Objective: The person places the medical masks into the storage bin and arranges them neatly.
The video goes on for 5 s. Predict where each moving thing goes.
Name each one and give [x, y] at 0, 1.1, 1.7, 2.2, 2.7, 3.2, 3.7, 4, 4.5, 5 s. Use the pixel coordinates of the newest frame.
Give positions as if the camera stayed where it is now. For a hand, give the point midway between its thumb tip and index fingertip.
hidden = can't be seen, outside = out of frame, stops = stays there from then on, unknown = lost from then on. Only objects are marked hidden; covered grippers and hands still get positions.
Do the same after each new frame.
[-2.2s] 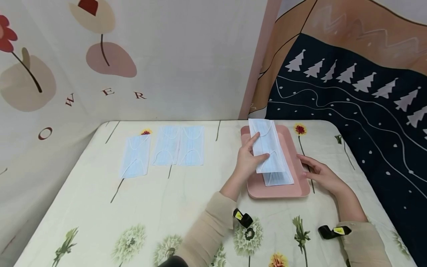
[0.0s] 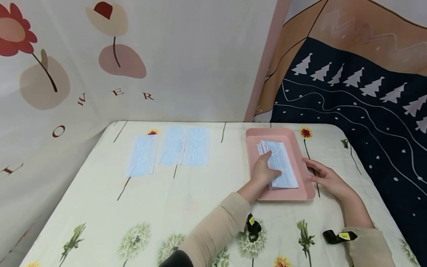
left hand: [270, 162] [268, 163] [268, 163] [271, 157] [266, 147] [249, 147] [224, 151] [201, 151] [162, 151] [135, 149]

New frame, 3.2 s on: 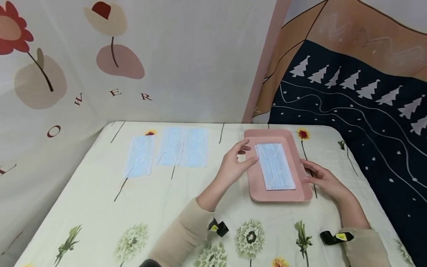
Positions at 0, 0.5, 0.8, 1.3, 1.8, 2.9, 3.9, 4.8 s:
left hand: [247, 148] [223, 152] [200, 152] [160, 152] [132, 150] [122, 147] [126, 152] [126, 153]

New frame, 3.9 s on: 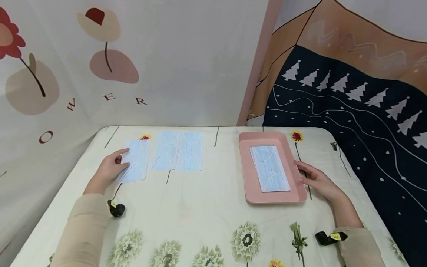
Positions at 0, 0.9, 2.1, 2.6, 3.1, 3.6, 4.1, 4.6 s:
light blue medical mask: [134, 161] [131, 161] [130, 161] [142, 156] [161, 153] [185, 148] [207, 145] [234, 147]
left hand: [121, 157] [121, 158] [118, 157] [129, 152] [149, 150] [173, 146] [196, 143] [223, 145]

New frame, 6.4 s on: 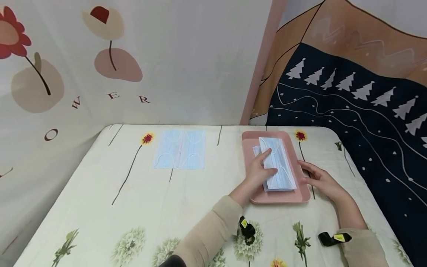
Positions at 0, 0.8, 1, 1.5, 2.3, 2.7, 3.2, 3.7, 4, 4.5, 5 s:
left hand: [269, 159] [265, 164] [264, 165] [263, 165] [262, 161] [262, 161] [261, 161] [262, 162] [264, 158] [262, 152] [249, 148]

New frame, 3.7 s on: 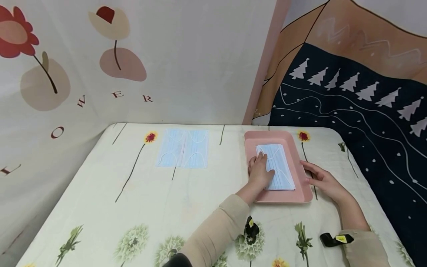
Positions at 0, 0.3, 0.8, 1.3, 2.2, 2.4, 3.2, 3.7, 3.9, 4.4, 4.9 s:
left hand: [265, 162] [266, 158] [265, 152] [252, 148] [206, 147] [193, 144] [156, 138] [154, 138] [156, 139] [157, 142] [158, 142]

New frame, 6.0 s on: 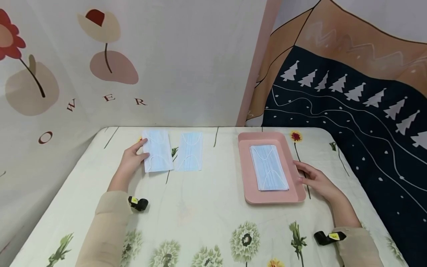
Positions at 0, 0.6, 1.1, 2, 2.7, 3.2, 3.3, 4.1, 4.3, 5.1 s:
light blue medical mask: [157, 151] [164, 147] [176, 148] [210, 153] [229, 155] [246, 155] [249, 155] [267, 158] [268, 159] [273, 159]
left hand: [140, 146] [147, 143] [160, 145] [194, 148] [219, 148] [235, 148] [238, 148] [256, 152] [257, 152] [263, 153]

